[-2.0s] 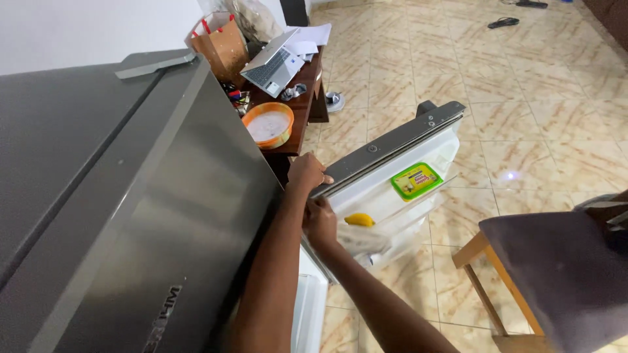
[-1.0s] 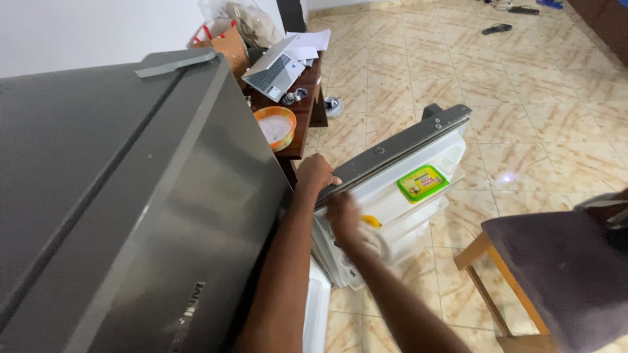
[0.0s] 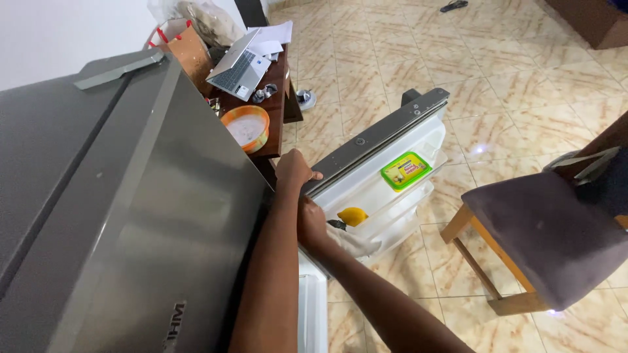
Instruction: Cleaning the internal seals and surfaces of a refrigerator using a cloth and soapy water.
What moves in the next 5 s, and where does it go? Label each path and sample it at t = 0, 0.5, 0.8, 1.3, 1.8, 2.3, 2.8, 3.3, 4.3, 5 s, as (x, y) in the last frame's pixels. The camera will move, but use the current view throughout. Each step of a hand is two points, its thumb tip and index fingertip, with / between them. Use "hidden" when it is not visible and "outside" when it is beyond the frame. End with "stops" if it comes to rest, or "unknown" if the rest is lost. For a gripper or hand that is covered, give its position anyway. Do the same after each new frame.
grey-beige cleaning cloth: (348, 241) (319, 258) (354, 246) (339, 251) (337, 246) (345, 236) (352, 240) (367, 216) (374, 225) (412, 205)
grey fridge door with white shelves: (374, 182) (380, 183) (386, 183) (384, 176) (384, 173) (384, 171) (384, 170) (385, 170) (377, 169) (377, 175)
left hand: (322, 177)/(298, 164) (323, 180)/(295, 162) (325, 178)/(293, 159) (315, 182)/(293, 166) (317, 181)/(294, 162) (309, 175)/(297, 167) (306, 171)/(298, 167) (308, 168)/(301, 164) (307, 176)/(296, 168) (310, 187)/(297, 179)
right hand: (288, 209)/(289, 200) (289, 210)/(297, 208) (301, 209)/(303, 204) (307, 203)/(306, 195) (306, 207)/(306, 203) (315, 194)/(312, 191) (316, 203)/(306, 196) (310, 203)/(300, 195) (358, 160)/(359, 161) (397, 137)/(399, 139)

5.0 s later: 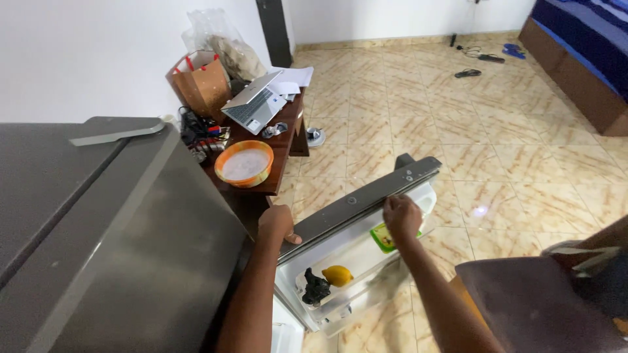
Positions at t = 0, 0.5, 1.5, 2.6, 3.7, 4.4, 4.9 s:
grey-beige cleaning cloth: (394, 273) (355, 295) (406, 251) (426, 267) (451, 323) (450, 334) (458, 243)
grey fridge door with white shelves: (360, 238) (366, 243) (358, 230) (409, 265) stops
left hand: (293, 237)/(281, 227) (289, 239)/(280, 229) (285, 239)/(280, 229) (434, 273)/(422, 268) (418, 301)/(418, 292) (465, 298)/(464, 289) (298, 245)/(287, 241)
right hand: (386, 200)/(388, 201) (353, 230)/(350, 229) (413, 186)/(416, 187) (470, 221)/(455, 199) (509, 279)/(495, 272) outside/(486, 343) (444, 230)/(453, 227)

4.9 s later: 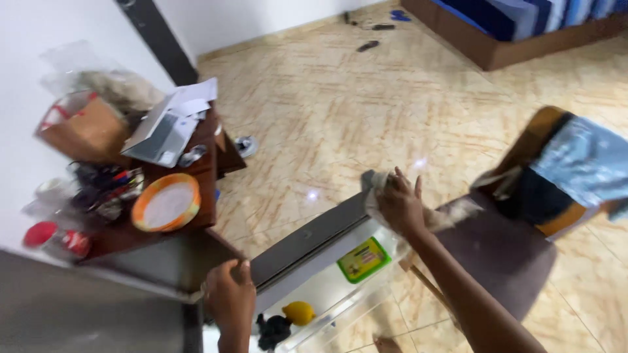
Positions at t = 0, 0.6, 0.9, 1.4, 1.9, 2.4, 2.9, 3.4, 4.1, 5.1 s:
grey-beige cleaning cloth: (392, 208) (298, 292) (349, 262) (382, 184) (387, 220) (403, 172) (398, 172) (367, 182) (339, 257) (322, 259)
grey fridge door with white shelves: (322, 269) (317, 256) (322, 253) (318, 249) (318, 246) (315, 241) (316, 238) (312, 237) (311, 238) (313, 243)
left hand: (246, 264)/(235, 264) (225, 283)/(223, 277) (269, 267)/(267, 268) (291, 259)/(261, 235) (292, 251)/(262, 236) (290, 248)/(260, 234) (288, 247)/(260, 235) (287, 246)/(257, 235) (271, 231)/(262, 232) (267, 234)/(263, 235)
right hand: (378, 200)/(385, 195) (256, 315)/(239, 309) (381, 210)/(369, 211) (381, 189)/(378, 178) (345, 216)/(343, 207) (364, 186)/(364, 185) (370, 172)/(367, 169) (349, 198)/(350, 189) (296, 253)/(293, 236) (316, 246)/(307, 238)

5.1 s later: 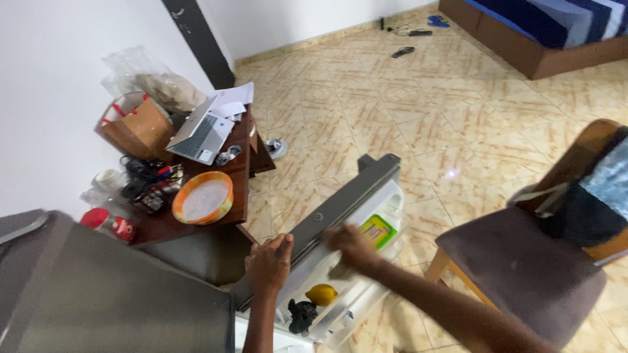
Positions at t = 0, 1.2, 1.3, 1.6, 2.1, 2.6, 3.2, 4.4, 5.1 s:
grey-beige cleaning cloth: (343, 267) (398, 239) (398, 239) (371, 243) (335, 285) (326, 287) (377, 239) (343, 268) (313, 289)
grey fridge door with white shelves: (336, 249) (334, 254) (336, 251) (334, 249) (336, 250) (337, 247) (333, 247) (340, 244) (349, 248)
left hand: (292, 237)/(287, 238) (292, 235)/(288, 235) (292, 234)/(290, 236) (288, 230)/(288, 235) (282, 227)/(286, 239) (290, 251)/(271, 244) (289, 249)/(274, 237) (290, 239)/(267, 239) (273, 255)/(255, 247)
right hand: (338, 253)/(330, 244) (364, 228)/(355, 205) (361, 232)/(355, 207) (336, 243)/(332, 224) (330, 258)/(315, 243) (288, 289)/(286, 267) (341, 247)/(336, 219) (355, 243)/(337, 237) (275, 305)/(257, 291)

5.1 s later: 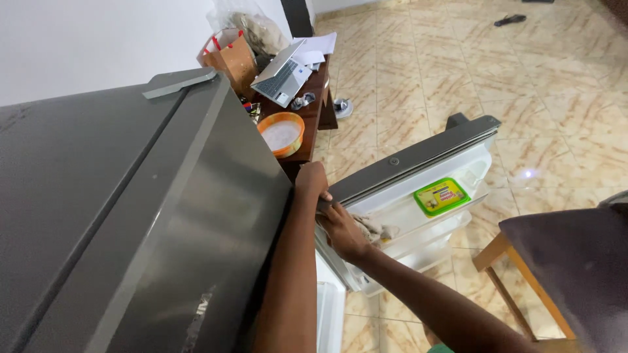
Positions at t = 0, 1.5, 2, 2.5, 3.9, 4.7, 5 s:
grey-beige cleaning cloth: (365, 228) (384, 235) (385, 231) (406, 211) (438, 194) (463, 176) (421, 212)
grey fridge door with white shelves: (404, 203) (404, 205) (399, 200) (394, 197) (399, 192) (407, 186) (406, 187)
left hand: (330, 195)/(315, 185) (326, 199)/(311, 182) (318, 189)/(310, 191) (318, 191)/(309, 181) (317, 196)/(308, 189) (315, 209)/(309, 197) (314, 210)/(308, 199)
right hand: (328, 234)/(315, 218) (344, 227)/(330, 212) (345, 224)/(345, 209) (366, 218)/(353, 197) (399, 190)/(395, 176) (413, 183)/(407, 168) (421, 177)/(415, 166)

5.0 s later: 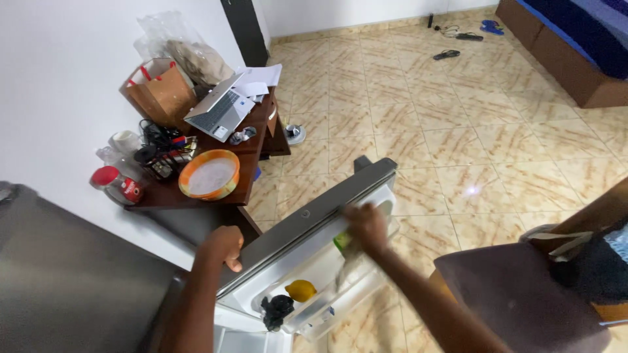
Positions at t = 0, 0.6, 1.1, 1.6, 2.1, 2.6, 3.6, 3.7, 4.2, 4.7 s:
grey-beige cleaning cloth: (351, 263) (395, 227) (402, 209) (393, 215) (386, 224) (318, 262) (339, 300) (340, 317) outside (280, 344)
grey fridge door with white shelves: (319, 250) (325, 247) (327, 243) (327, 236) (326, 237) (336, 243) (336, 243) (336, 243) (336, 243) (344, 254)
left hand: (240, 265)/(236, 252) (239, 266)/(235, 253) (240, 266)/(234, 255) (239, 267)/(235, 252) (239, 264)/(234, 250) (248, 262)/(240, 250) (301, 298)/(303, 295) (292, 306)/(297, 301) (282, 352)/(285, 345) (247, 328)/(245, 327)
right hand: (352, 226)/(345, 215) (396, 197)/(385, 177) (370, 217)/(360, 198) (397, 192)/(386, 172) (347, 232)/(338, 207) (316, 248)/(300, 237) (374, 298)/(356, 282) (377, 320)/(373, 309) (295, 339)/(292, 324) (277, 227)/(277, 220)

